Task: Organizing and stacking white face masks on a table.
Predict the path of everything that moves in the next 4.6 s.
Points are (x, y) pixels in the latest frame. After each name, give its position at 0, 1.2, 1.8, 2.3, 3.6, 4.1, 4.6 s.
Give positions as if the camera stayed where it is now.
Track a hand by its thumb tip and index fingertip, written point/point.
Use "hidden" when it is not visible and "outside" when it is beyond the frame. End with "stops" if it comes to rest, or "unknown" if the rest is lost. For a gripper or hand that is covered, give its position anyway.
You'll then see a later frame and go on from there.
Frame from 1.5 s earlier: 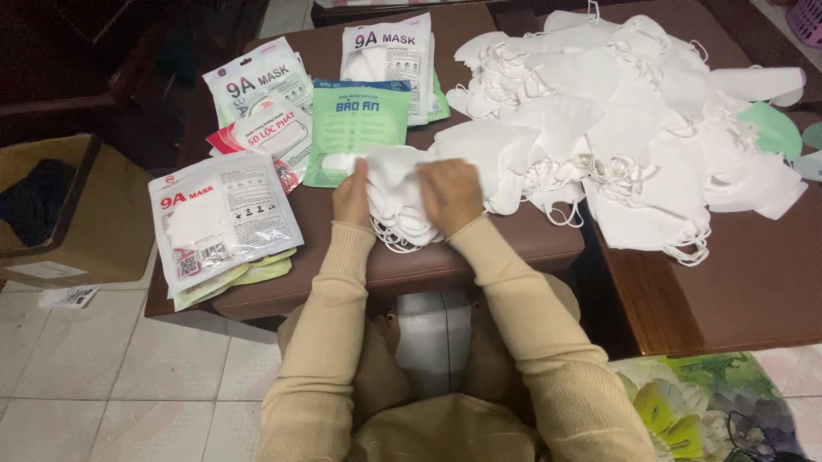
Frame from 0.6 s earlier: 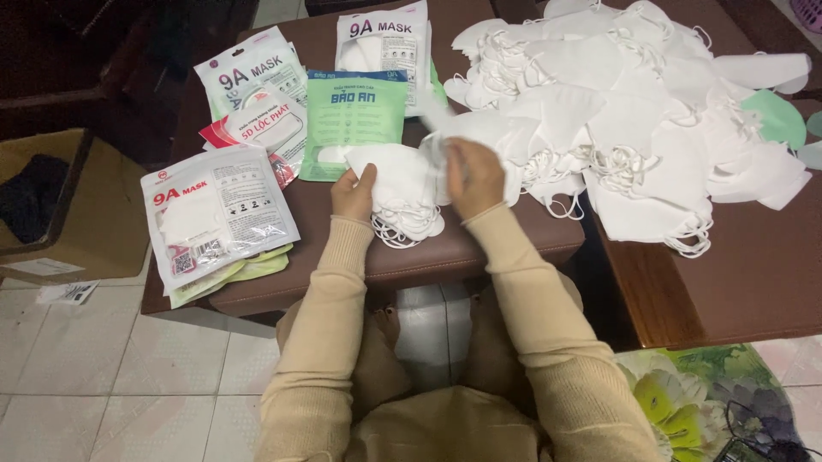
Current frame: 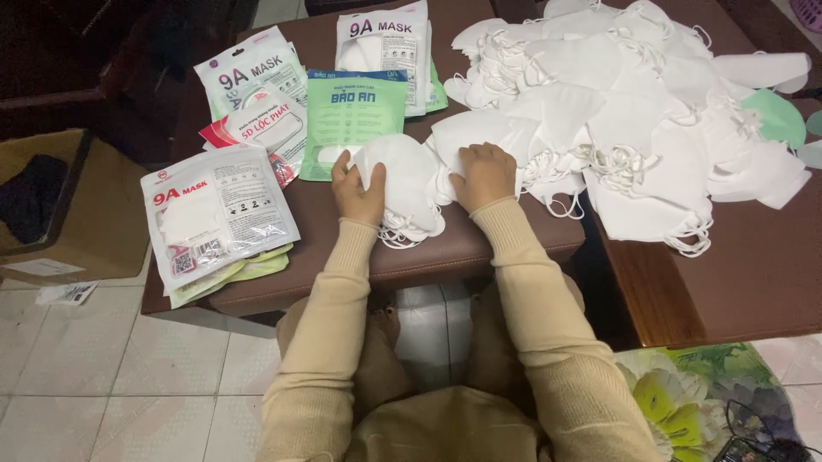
white face mask: hidden (464, 137) (469, 127) (389, 159) (388, 161) (380, 157) hidden
white face mask: hidden hidden hidden hidden (461, 135) (468, 102) (424, 132)
left hand: (381, 165)/(371, 161) (372, 175)/(378, 156) (375, 175)/(379, 164) (378, 172)/(372, 163) (370, 165)/(371, 166) (361, 160)/(359, 159) (397, 124)/(404, 133)
right hand: (454, 177)/(462, 153) (462, 164)/(464, 157) (473, 152)/(471, 141) (421, 173)/(417, 162) (451, 164)/(455, 138) (473, 117)/(476, 118) (420, 165)/(421, 149)

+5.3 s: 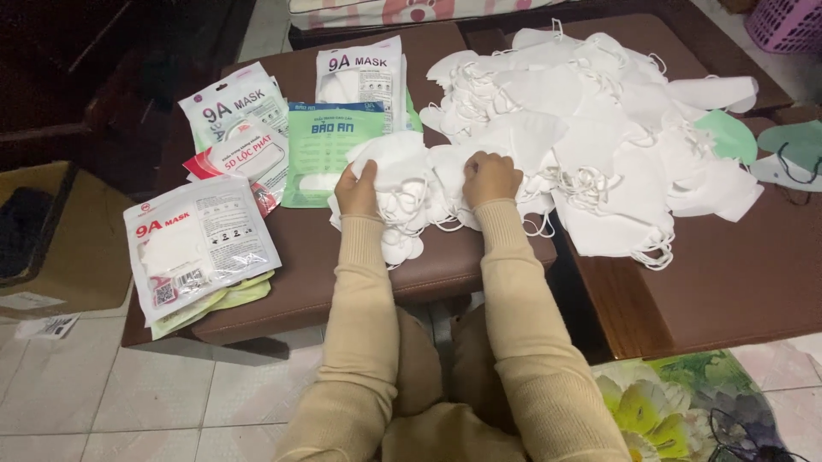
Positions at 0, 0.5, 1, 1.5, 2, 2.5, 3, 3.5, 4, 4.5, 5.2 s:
stack of white face masks: (392, 203) (386, 204) (384, 202) (387, 212) (391, 206) (392, 206) (381, 225) (387, 205) (391, 204) (388, 210) (348, 154)
white face mask: hidden (492, 143) (474, 141) (404, 165) (394, 170) (394, 170) hidden hidden hidden hidden hidden
white face mask: hidden hidden hidden hidden (465, 181) (463, 180) (410, 184) (388, 182) (395, 185) hidden hidden
white face mask: hidden hidden hidden hidden hidden hidden hidden (471, 158) (473, 159) (416, 171) hidden
left hand: (369, 162)/(364, 155) (360, 165)/(357, 159) (358, 164)/(352, 154) (375, 154)/(374, 153) (375, 166)/(348, 137) (368, 175)/(373, 159) (377, 154)/(383, 162) (357, 164)/(356, 166) (365, 166)/(362, 167) (367, 153)/(374, 164) (311, 159)/(324, 152)
right hand: (472, 170)/(470, 170) (471, 174)/(487, 157) (495, 146)/(501, 138) (413, 175)/(415, 166) (477, 170)/(503, 148) (486, 179)/(492, 174) (431, 160)/(438, 148) (458, 182)/(481, 157) (478, 175)/(498, 155) (428, 167)/(433, 157) (389, 217)/(397, 183)

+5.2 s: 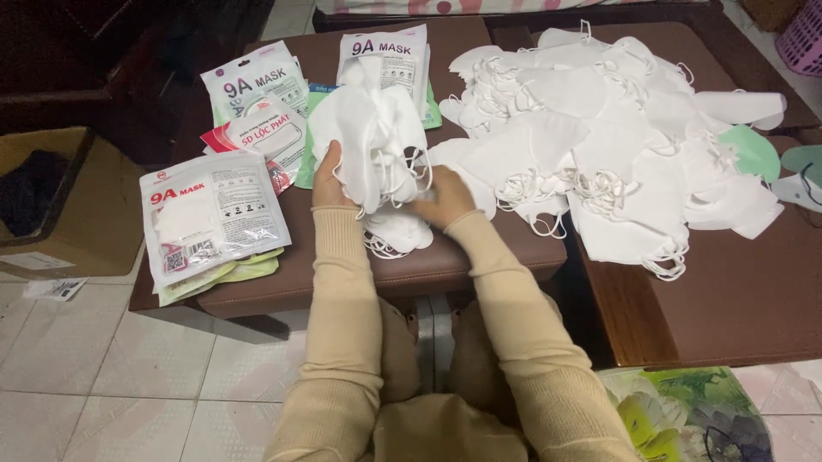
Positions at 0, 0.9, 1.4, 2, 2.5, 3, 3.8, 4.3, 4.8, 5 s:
stack of white face masks: (369, 141) (375, 147) (424, 160) (436, 175) (424, 175) (424, 175) (427, 174) (425, 177) (429, 180) (420, 174)
small bunch of white face masks: (398, 228) (495, 110) hidden hidden hidden hidden hidden hidden hidden hidden
white face mask: hidden hidden (504, 139) (467, 140) (420, 156) (418, 154) (421, 153) (419, 155) hidden hidden
white face mask: hidden hidden hidden hidden hidden hidden (508, 154) (524, 150) (433, 171) (418, 160)
left hand: (331, 143)/(344, 136) (337, 146)/(351, 138) (400, 149)/(402, 148) (421, 145)/(394, 138) (408, 156)/(356, 121) (405, 162)/(412, 145) (408, 163)/(413, 148) (406, 163)/(409, 150) (417, 159)/(410, 155) (398, 156)/(381, 146)
right hand: (405, 207)/(416, 174) (500, 155)/(509, 105) (494, 167)/(523, 144) (486, 149)/(490, 140) (486, 160)/(493, 143) (504, 168)/(503, 167) (488, 185)/(501, 171) (537, 161)/(540, 152) (457, 182)/(456, 172) (498, 168)/(503, 156)

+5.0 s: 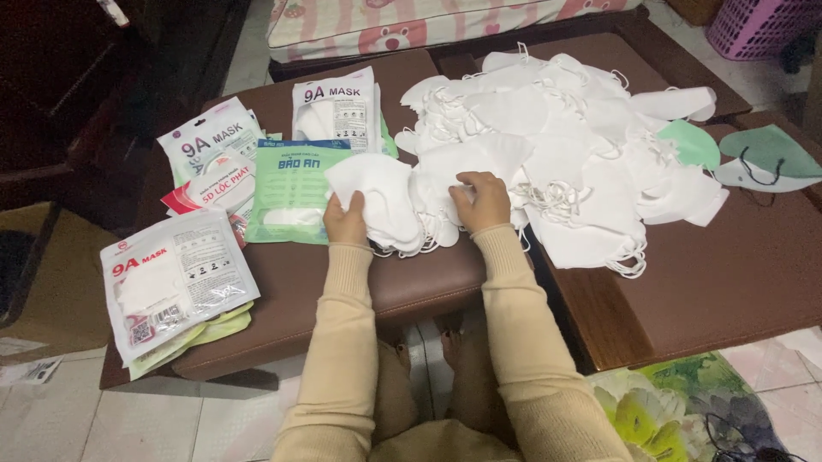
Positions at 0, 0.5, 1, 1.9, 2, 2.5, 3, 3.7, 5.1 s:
stack of white face masks: (381, 205) (371, 204) (378, 207) (356, 204) (354, 199) (373, 204) (387, 205) (378, 205) (345, 195)
white face mask: hidden (458, 170) (385, 198) (352, 195) (350, 188) hidden hidden hidden hidden
white face mask: hidden hidden hidden (440, 178) (439, 169) (368, 181) (387, 184) hidden hidden
white face mask: hidden hidden hidden hidden hidden hidden hidden (428, 166) (337, 178)
left hand: (357, 192)/(340, 183) (347, 197)/(352, 179) (366, 184)/(363, 184) (332, 198)/(327, 176) (332, 195)/(336, 175) (350, 185)/(352, 187) (363, 191)/(364, 186) (356, 191)/(349, 179) (324, 188)/(320, 173)
right hand: (455, 190)/(458, 178) (451, 198)/(453, 192) (396, 211)/(398, 211) (438, 190)/(440, 179) (458, 177)/(459, 162) (399, 200)/(392, 180) (421, 178)/(430, 162) (472, 161)/(472, 159) (437, 167)/(441, 163)

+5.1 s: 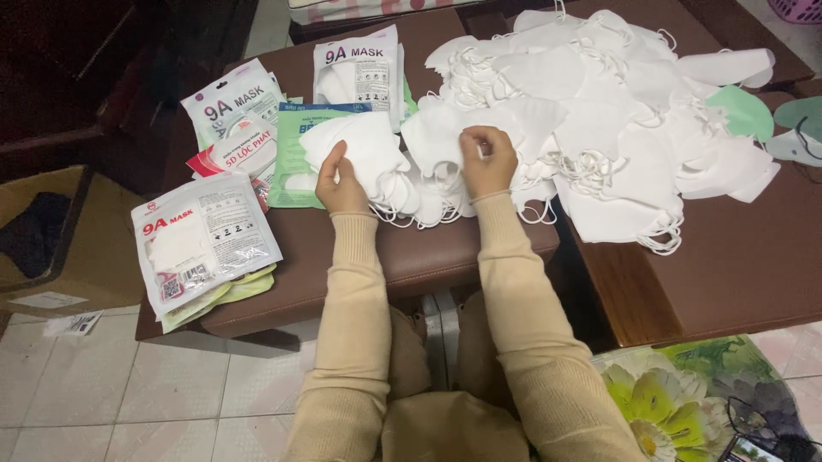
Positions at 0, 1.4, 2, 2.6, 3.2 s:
stack of white face masks: (366, 164) (400, 179) (380, 168) (381, 170) (362, 168)
white face mask: (437, 136) (395, 154) hidden hidden hidden
white face mask: hidden (455, 126) (370, 139) (367, 144) (351, 144)
white face mask: hidden hidden hidden (442, 150) (442, 122)
left hand: (344, 157)/(341, 141) (377, 154)/(379, 153) (348, 152)/(341, 150) (356, 159)/(355, 143) (344, 156)/(342, 142)
right hand: (462, 136)/(466, 131) (479, 117)/(482, 115) (425, 146)/(431, 134) (425, 174)/(436, 148) (490, 112)/(490, 108)

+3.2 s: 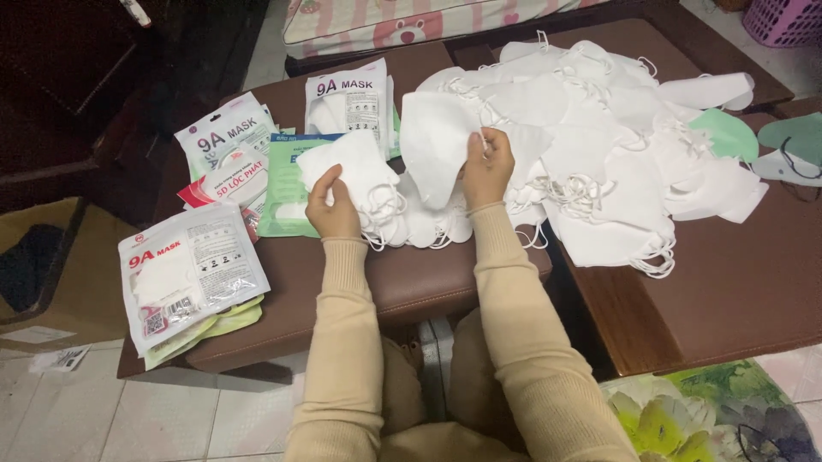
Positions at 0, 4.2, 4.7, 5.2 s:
stack of white face masks: (357, 190) hidden hidden (415, 216)
right hand: (479, 134)/(480, 131) (451, 175)/(447, 172) (447, 149)/(462, 128) (425, 160)/(442, 140)

